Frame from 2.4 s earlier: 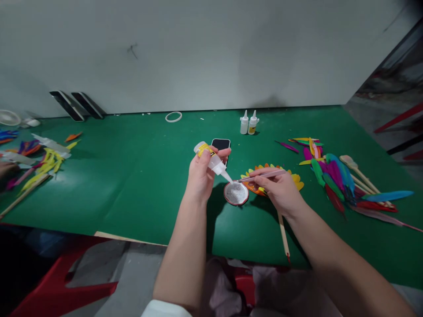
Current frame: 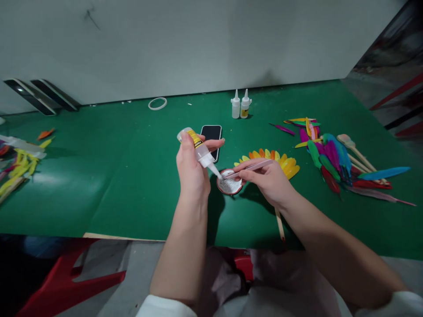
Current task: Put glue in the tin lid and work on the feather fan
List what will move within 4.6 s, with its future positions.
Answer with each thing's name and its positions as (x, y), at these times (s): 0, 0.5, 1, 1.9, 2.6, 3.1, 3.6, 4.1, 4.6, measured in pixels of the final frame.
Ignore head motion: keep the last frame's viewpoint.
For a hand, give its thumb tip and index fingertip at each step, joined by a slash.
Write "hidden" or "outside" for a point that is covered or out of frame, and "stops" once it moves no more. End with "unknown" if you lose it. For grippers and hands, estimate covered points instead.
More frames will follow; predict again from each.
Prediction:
clear glue bottle with yellow label: (198, 150) (199, 150) (189, 148) (212, 141) (214, 140) (216, 139) (216, 139) (220, 139) (221, 139)
pink tweezers: (249, 168) (251, 167) (254, 164) (311, 150) (289, 159) (286, 163) stops
left hand: (181, 132)/(203, 137) (183, 131)/(204, 135) (164, 126)/(197, 129) (203, 134)/(217, 135) (205, 134)/(215, 134) (208, 134)/(216, 133) (208, 134)/(216, 133) (216, 137)/(217, 134) (218, 137)/(218, 135)
right hand: (237, 173)/(234, 170) (238, 171)/(236, 169) (241, 167)/(238, 165) (298, 153)/(292, 151) (281, 160)/(274, 157) (278, 161)/(271, 159) (279, 163)/(270, 162) (278, 163)/(269, 161) (276, 164)/(269, 162)

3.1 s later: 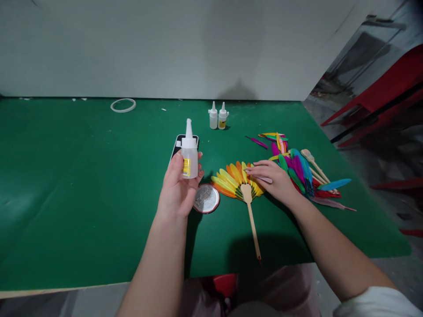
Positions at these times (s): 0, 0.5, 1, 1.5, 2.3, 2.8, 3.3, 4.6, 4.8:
clear glue bottle with yellow label: (189, 156) (189, 156) (194, 156) (196, 156) (199, 156) (211, 154) (218, 155) stops
left hand: (180, 152)/(190, 149) (180, 152)/(190, 149) (189, 155)/(191, 150) (191, 155)/(192, 150) (196, 157)/(193, 152) (218, 160)/(213, 149) (224, 165)/(211, 136) (241, 171)/(245, 174) (241, 172)/(245, 175)
right hand: (254, 176)/(247, 174) (255, 177)/(246, 177) (253, 177)/(246, 175) (252, 179)/(246, 176) (256, 176)/(251, 171) (261, 173)/(256, 164) (262, 171)/(256, 168) stops

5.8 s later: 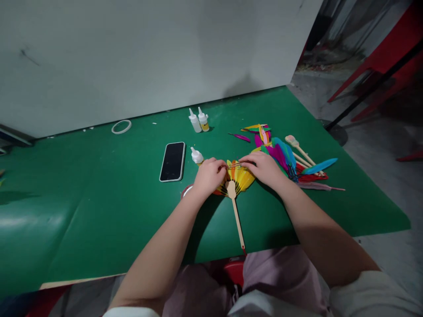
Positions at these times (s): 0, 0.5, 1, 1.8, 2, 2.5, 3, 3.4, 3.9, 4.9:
left hand: (223, 167)/(228, 168) (226, 172)/(229, 170) (226, 172)/(230, 169) (223, 170)/(229, 169) (223, 170)/(230, 168) (225, 174)/(229, 172) (225, 174)/(229, 172) (225, 174)/(229, 172) (222, 176)/(224, 173) (213, 176)/(216, 175)
right hand: (242, 163)/(238, 162) (241, 164)/(239, 164) (240, 164)/(239, 164) (243, 157)/(242, 154) (244, 156)/(242, 154) (243, 161)/(240, 161) (241, 163)/(239, 166) (240, 165)/(239, 166) (240, 164)/(238, 166) (242, 163)/(238, 162)

